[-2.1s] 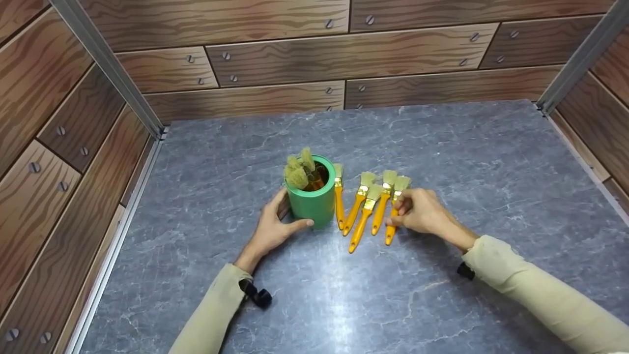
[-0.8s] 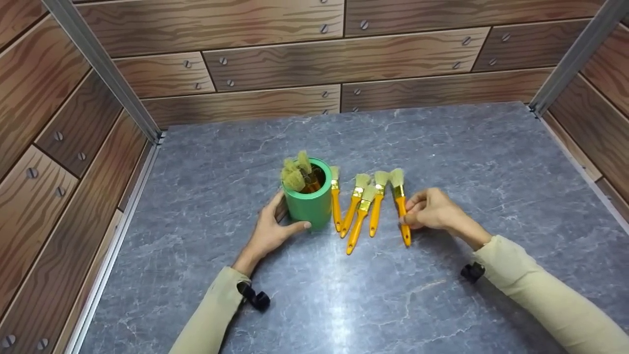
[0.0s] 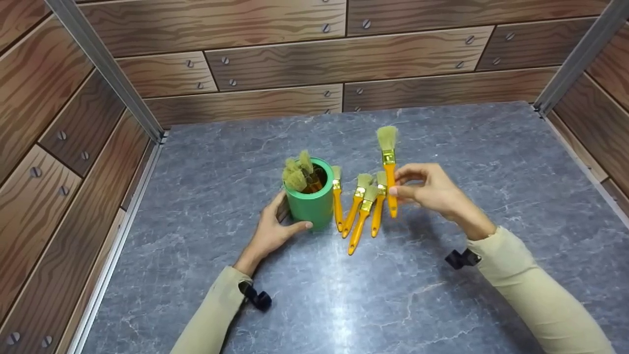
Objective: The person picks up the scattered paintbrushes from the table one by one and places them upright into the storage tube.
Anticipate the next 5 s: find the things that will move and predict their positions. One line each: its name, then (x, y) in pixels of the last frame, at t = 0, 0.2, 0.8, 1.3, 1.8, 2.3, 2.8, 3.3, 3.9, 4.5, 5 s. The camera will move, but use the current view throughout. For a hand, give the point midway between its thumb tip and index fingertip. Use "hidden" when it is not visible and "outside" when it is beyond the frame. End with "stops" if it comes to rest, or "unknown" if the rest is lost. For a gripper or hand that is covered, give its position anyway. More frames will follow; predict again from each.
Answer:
orange-handled paintbrush: (390, 172) (384, 162) (352, 148) (332, 139) (317, 142) (305, 171) hidden hidden hidden hidden hidden
right hand: (397, 192) (391, 185) (361, 169) (339, 162) (327, 163) (322, 167) (330, 167) (350, 173) (371, 188) (381, 210) (386, 216)

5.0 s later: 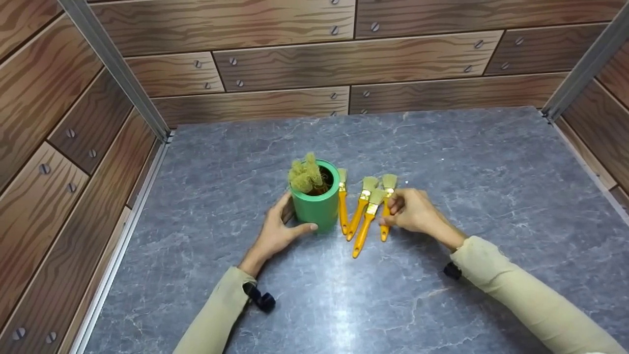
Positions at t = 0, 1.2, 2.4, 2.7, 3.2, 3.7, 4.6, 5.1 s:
orange-handled paintbrush: (387, 206) (394, 182) (373, 149) (362, 143) (349, 131) (328, 133) (317, 171) hidden
right hand: (391, 220) (403, 201) (379, 172) (367, 167) (354, 154) (336, 156) (345, 167) (361, 196)

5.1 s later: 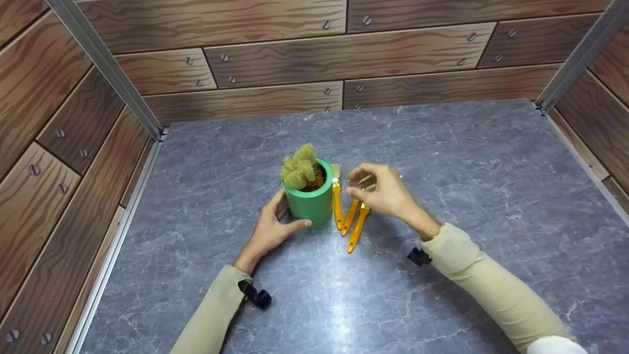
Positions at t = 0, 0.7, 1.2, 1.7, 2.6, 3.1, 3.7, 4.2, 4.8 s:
orange-handled paintbrush: (362, 217) (362, 218) (372, 216) (373, 214) (375, 205) (374, 170) (350, 153) (336, 143) (328, 137)
right hand: (355, 192) (365, 226) (378, 225) (382, 223) (383, 210) (382, 183) (359, 166) (345, 157) (336, 152)

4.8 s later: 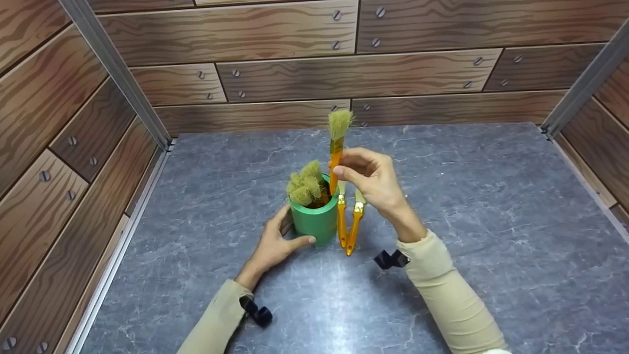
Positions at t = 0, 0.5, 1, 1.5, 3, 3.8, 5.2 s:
orange-handled paintbrush: (336, 155) (324, 167) hidden hidden hidden hidden hidden
orange-handled paintbrush: (356, 221) (356, 221) (356, 221) (356, 221) (359, 221) (360, 219) (358, 172)
right hand: (343, 171) (334, 175) (339, 175) (353, 188) (368, 235) (370, 231) (365, 194)

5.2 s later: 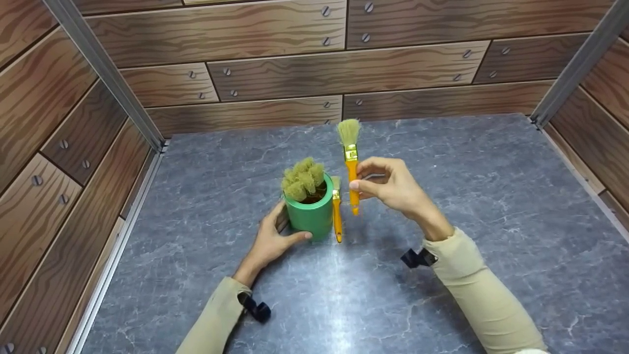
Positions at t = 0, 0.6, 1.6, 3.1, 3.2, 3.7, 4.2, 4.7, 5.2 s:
orange-handled paintbrush: (352, 166) (338, 159) (311, 175) hidden hidden hidden hidden hidden hidden
right hand: (359, 187) (346, 179) (320, 188) (342, 188) (343, 189) (346, 194) (345, 212) (351, 217) (354, 217)

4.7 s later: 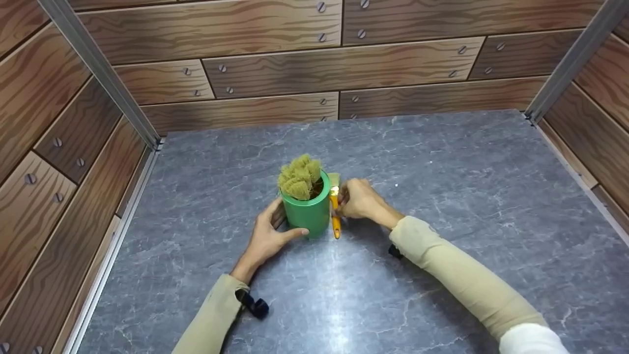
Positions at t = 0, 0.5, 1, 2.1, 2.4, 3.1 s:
orange-handled paintbrush: (335, 205) (340, 203) (340, 203) (343, 162) (340, 153) (326, 143)
right hand: (348, 214) (351, 214) (353, 213) (353, 180) (349, 172) (337, 164)

